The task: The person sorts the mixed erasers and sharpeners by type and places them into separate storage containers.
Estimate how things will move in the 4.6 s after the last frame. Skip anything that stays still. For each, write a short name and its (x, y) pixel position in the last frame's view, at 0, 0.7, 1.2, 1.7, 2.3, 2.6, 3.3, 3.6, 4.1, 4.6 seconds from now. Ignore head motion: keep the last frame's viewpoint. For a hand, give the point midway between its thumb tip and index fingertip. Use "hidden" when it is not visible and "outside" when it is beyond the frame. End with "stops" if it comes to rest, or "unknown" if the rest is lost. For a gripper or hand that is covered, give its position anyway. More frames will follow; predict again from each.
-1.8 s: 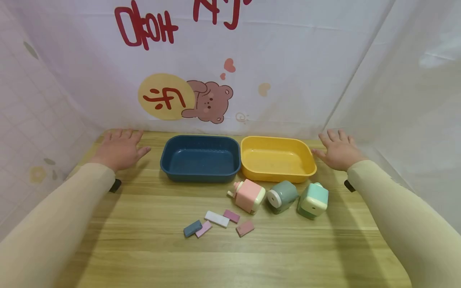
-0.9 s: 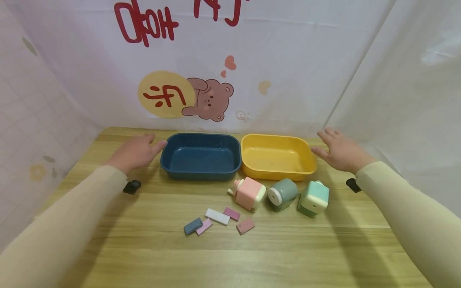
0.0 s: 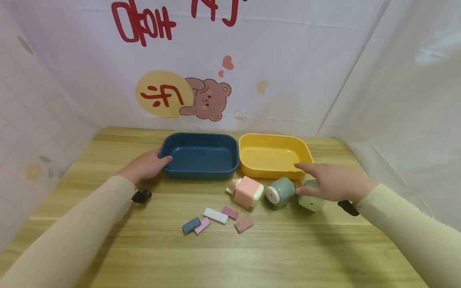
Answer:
mint and cream pencil sharpener: (311, 198) (308, 197) (307, 196) (312, 186) (298, 159) (283, 151) (245, 141) (232, 141) (220, 148) (218, 153)
right hand: (297, 179) (298, 194) (301, 200) (307, 190) (294, 161) (280, 153) (242, 143) (230, 142) (216, 149) (213, 155)

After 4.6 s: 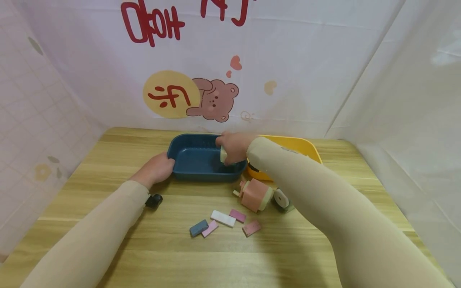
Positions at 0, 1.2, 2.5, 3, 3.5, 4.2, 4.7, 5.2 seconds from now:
gray-green round pencil sharpener: (284, 199) (284, 199) (284, 199) (284, 199) (284, 199) (284, 199) (293, 194) (288, 193)
right hand: (221, 156) (218, 161) (218, 160) (221, 150) (247, 146) (279, 176) (284, 194) (285, 203)

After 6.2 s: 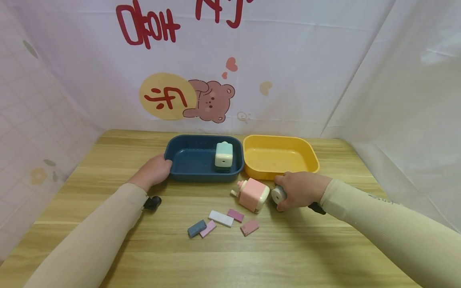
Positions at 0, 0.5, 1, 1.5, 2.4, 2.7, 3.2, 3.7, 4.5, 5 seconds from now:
gray-green round pencil sharpener: (280, 194) (281, 194) (282, 195) (286, 194) (264, 160) (239, 144) (203, 134) (191, 138) (191, 146) (188, 147)
right hand: (281, 201) (281, 202) (284, 201) (287, 199) (271, 162) (245, 148) (206, 137) (193, 139) (194, 145) (190, 146)

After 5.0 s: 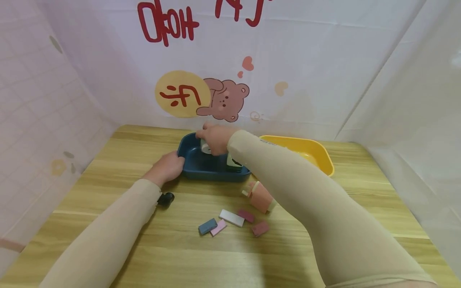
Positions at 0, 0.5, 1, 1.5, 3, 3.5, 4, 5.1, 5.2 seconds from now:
gray-green round pencil sharpener: (207, 146) (207, 145) (209, 153) (212, 158) stops
right hand: (204, 144) (204, 144) (207, 151) (210, 158) stops

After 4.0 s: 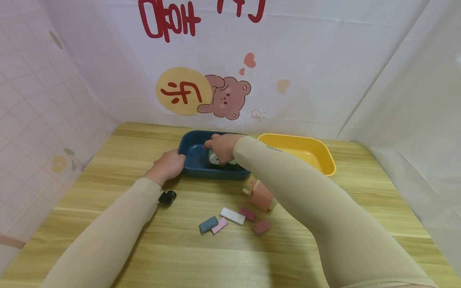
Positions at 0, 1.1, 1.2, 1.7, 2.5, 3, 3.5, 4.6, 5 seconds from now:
right hand: (212, 157) (212, 156) (212, 157) (212, 157) (212, 156) (211, 153) (212, 149) (261, 201) (260, 201)

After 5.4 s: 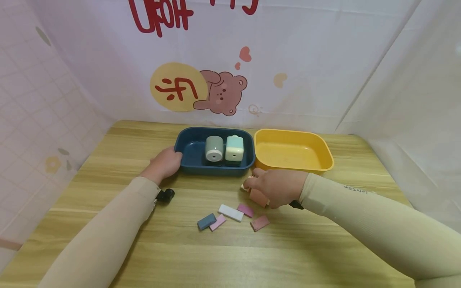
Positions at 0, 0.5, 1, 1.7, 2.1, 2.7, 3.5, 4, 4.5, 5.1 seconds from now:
pink and cream pencil sharpener: (259, 195) (260, 195) (260, 194) (261, 195) (261, 195) (256, 197) (245, 192) (241, 192) (238, 194) (235, 189)
right hand: (257, 198) (257, 199) (257, 199) (259, 200) (258, 202) (253, 203) (242, 198) (238, 197) (236, 199) (233, 192)

